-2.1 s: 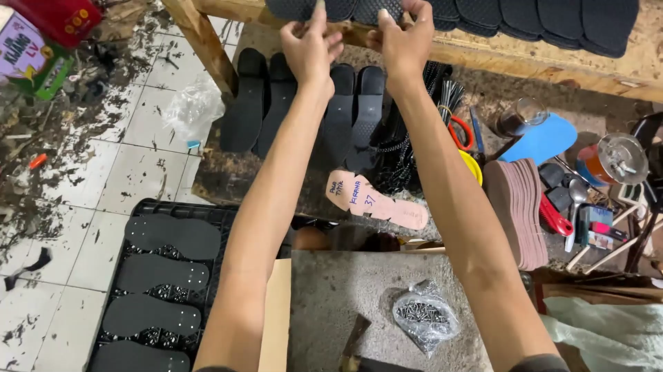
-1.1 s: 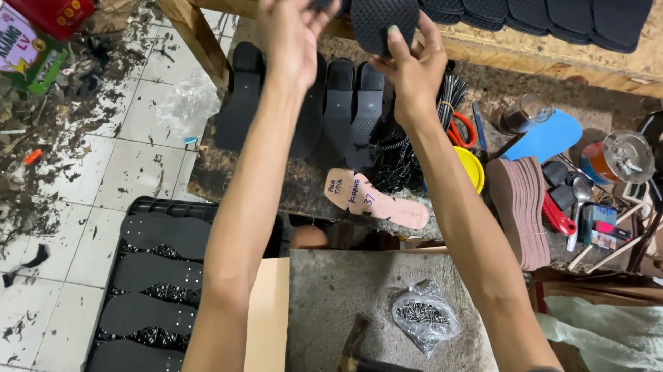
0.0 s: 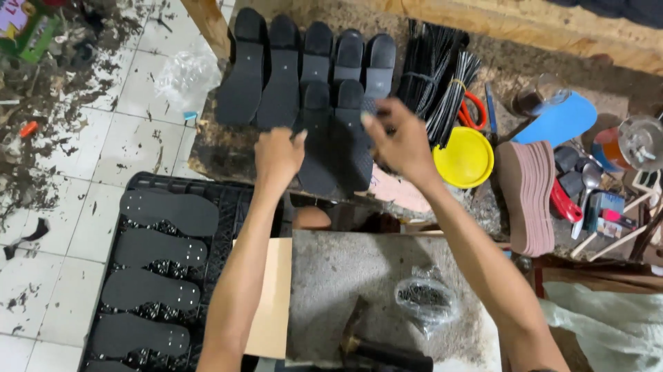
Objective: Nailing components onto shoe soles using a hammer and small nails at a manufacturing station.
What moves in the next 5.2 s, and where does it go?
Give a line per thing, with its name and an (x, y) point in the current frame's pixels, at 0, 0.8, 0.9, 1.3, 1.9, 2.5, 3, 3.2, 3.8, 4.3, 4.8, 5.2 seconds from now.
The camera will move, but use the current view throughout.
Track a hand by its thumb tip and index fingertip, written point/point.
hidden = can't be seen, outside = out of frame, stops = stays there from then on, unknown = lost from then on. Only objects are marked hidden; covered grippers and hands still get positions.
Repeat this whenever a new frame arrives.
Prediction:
black heeled shoe sole: hidden outside (346, 24) (343, 125) (345, 161) (369, 328) (371, 365) (373, 367) (372, 351) (352, 305) (335, 282) (337, 282)
small metal nail: hidden hidden hidden hidden hidden hidden hidden hidden hidden hidden (424, 304) (397, 313)
left hand: (307, 133)/(295, 139) outside (324, 11)/outside (335, 142)/(325, 124) (337, 161)/(324, 153) (373, 327)/(363, 288) (375, 355)/(369, 331) (373, 358)/(369, 330) (375, 310)/(369, 297) (374, 320)/(375, 295) (384, 301)/(385, 288) (393, 316)/(395, 311)
right hand: (367, 123)/(373, 108) (358, 14)/(360, 19) (361, 64)/(372, 65) (357, 177)/(365, 166) (359, 209)/(362, 204) (402, 299)/(405, 276) (383, 351)/(394, 299) (381, 360)/(391, 304) (381, 314)/(387, 281) (426, 306)/(427, 298) (427, 305)/(426, 308) (400, 309)/(398, 318)

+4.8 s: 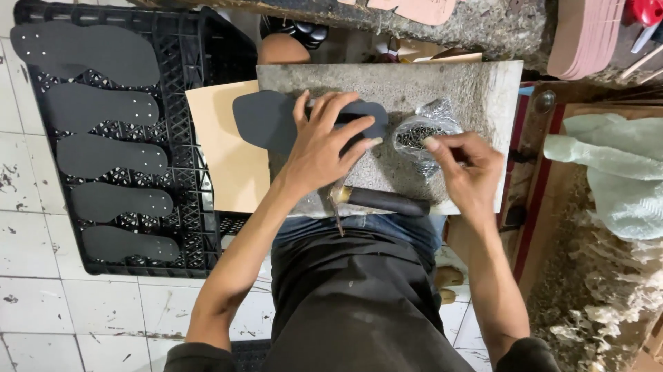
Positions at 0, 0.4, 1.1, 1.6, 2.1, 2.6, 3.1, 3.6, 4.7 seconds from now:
black heeled shoe sole: (309, 122) (310, 120) (309, 119) (303, 116) (300, 119) (296, 117) (294, 115) (298, 119) (297, 124)
hammer with black handle: (356, 195) (356, 195) (356, 202) (427, 153) (423, 149) (411, 139) (435, 155) (445, 156) (416, 164)
small metal nail: (426, 143) (390, 158) (379, 116) (379, 115) (377, 119) (379, 118) (382, 117) (377, 120) (377, 120)
left hand: (375, 142)/(376, 127) (385, 157)/(388, 151) (374, 112)/(372, 116) (372, 114)/(371, 117) (369, 115)/(370, 116) (365, 115)/(366, 119) (366, 107)/(361, 120) (367, 147)/(354, 100) (358, 152)/(353, 106)
right hand: (429, 143)/(428, 147) (394, 152)/(391, 162) (368, 214)/(370, 195) (417, 187)/(423, 161) (403, 176)/(408, 153) (400, 172)/(401, 156) (410, 183)/(413, 174) (426, 180)/(413, 206) (386, 170)/(391, 150)

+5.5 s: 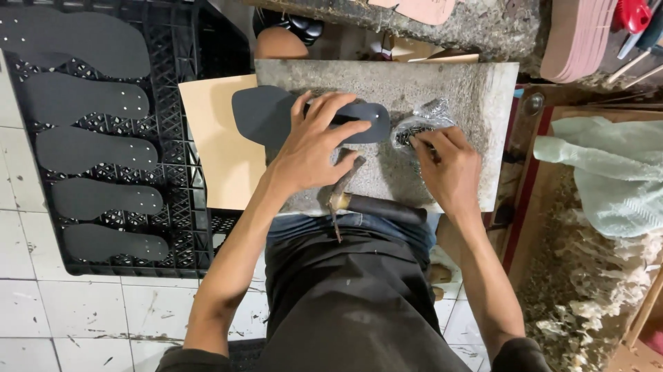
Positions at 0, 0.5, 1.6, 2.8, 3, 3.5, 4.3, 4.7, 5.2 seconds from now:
black heeled shoe sole: (310, 119) (313, 120) (306, 119) (303, 121) (302, 121) (304, 124) (303, 122) (306, 124) (298, 129)
hammer with black handle: (352, 203) (352, 203) (414, 166) (433, 185) (450, 191) (402, 160) (371, 200) (352, 201) (352, 201)
small metal nail: hidden (391, 167) (377, 133) stops
left hand: (353, 149)/(368, 126) (394, 175)/(394, 160) (375, 134)/(375, 139) (350, 150)/(351, 104) (352, 151)/(348, 105) (351, 146)/(350, 104) (348, 144)/(355, 104) (348, 144)/(367, 132) (334, 141)/(339, 153)
right hand: (416, 138)/(417, 138) (395, 166)/(398, 176) (407, 198)/(408, 185) (445, 196)/(448, 199) (418, 210)/(422, 200) (395, 183)/(394, 170) (382, 214)/(389, 195) (404, 144)/(408, 137) (414, 143)/(414, 142)

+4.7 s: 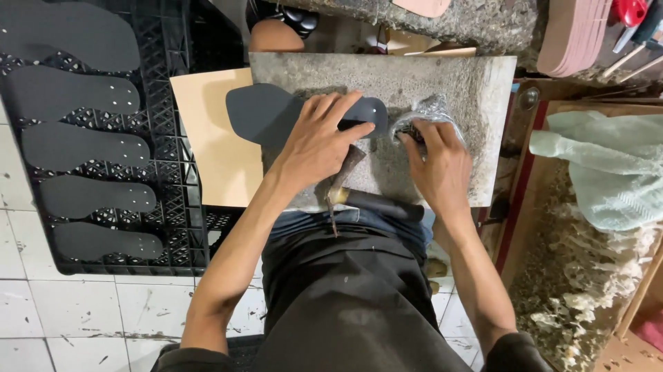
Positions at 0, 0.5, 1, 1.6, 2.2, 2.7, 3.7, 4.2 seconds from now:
hammer with black handle: (352, 196) (352, 196) (352, 196) (350, 195) (404, 182) (402, 144) (444, 190) (381, 137)
small metal nail: hidden (417, 140) (391, 158) (369, 117) (367, 114) (361, 116) (362, 108) (362, 108)
left hand: (349, 137)/(368, 125) (335, 134)/(340, 146) (378, 165)/(378, 146) (366, 115)/(359, 116) (361, 111)/(356, 116) (356, 108)/(353, 118) (330, 138)/(331, 103) (330, 144)/(333, 105)
right hand: (406, 137)/(410, 131) (416, 137)/(416, 136) (403, 149)/(404, 153) (353, 208)/(364, 185) (392, 208)/(405, 197) (392, 172)/(389, 144) (429, 178)/(418, 173) (383, 175)/(383, 157)

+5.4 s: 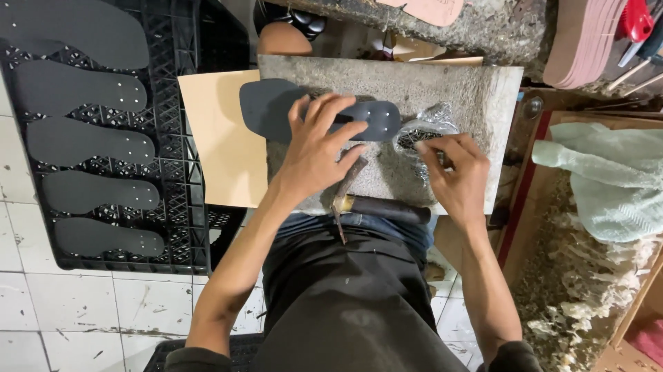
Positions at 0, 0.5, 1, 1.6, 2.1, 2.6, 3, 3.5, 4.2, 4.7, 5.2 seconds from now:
black heeled shoe sole: (319, 116) (321, 116) (316, 113) (312, 114) (313, 114) (315, 121) (315, 114) (313, 116) (212, 113) (76, 94) (74, 91)
hammer with black handle: (356, 205) (356, 205) (361, 208) (406, 159) (412, 160) (401, 156) (417, 152) (404, 157) (371, 190) stops
small metal nail: (417, 146) (385, 168) (374, 130) (366, 132) (367, 132) (364, 131) (362, 130) (362, 130) hidden hidden hidden
left hand: (364, 144)/(363, 128) (379, 170)/(379, 165) (373, 128)/(370, 129) (372, 131)/(365, 137) (364, 137)/(363, 134) (341, 148)/(344, 108) (340, 146)/(344, 108) (339, 142)/(342, 102) (184, 117)/(155, 101) (50, 96)/(45, 108) (59, 98)/(51, 104)
right hand: (421, 143)/(423, 144) (390, 172)/(389, 178) (375, 222)/(380, 202) (401, 192)/(411, 171) (403, 194)/(407, 173) (395, 189)/(402, 165) (394, 163)/(386, 121) (378, 183)/(393, 171) (230, 191)/(226, 151) (104, 110)/(111, 81) (113, 118)/(115, 97)

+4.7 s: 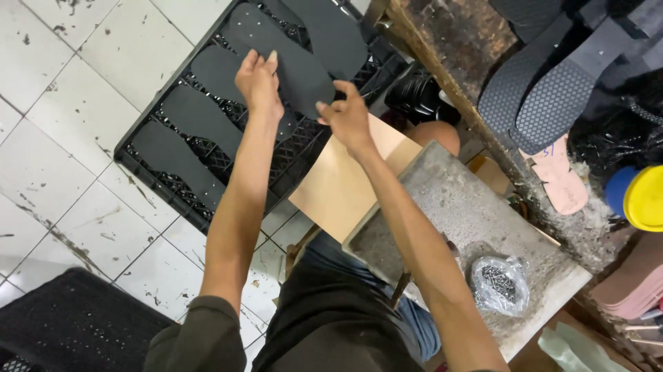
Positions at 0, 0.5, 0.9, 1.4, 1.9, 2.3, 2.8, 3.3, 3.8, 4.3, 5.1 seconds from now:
black heeled shoe sole: (573, 81) (573, 81) (573, 81) (608, 119) (494, 260) (511, 334) (503, 333) (541, 332) (486, 235) (500, 238) (500, 238)
small metal nail: hidden hidden hidden hidden hidden hidden hidden hidden hidden (531, 309) (503, 311)
left hand: (276, 56)/(252, 54) (271, 58)/(254, 53) (345, 90)/(338, 87) (504, 184)/(504, 167) (505, 226)/(499, 213) (534, 345)/(536, 309) (519, 319)/(513, 288) (552, 296)/(550, 296) (496, 271)/(510, 259) (524, 309)/(535, 303) (495, 319)/(501, 301)
right hand: (319, 102)/(334, 85) (335, 119)/(342, 104) (515, 124)/(542, 114) (568, 118)/(646, 121) (452, 312)/(509, 294) (512, 330)/(530, 299) (518, 316)/(531, 281) (547, 307)/(558, 294) (520, 304)/(518, 299) (516, 314)/(532, 304) (510, 321)/(524, 305)

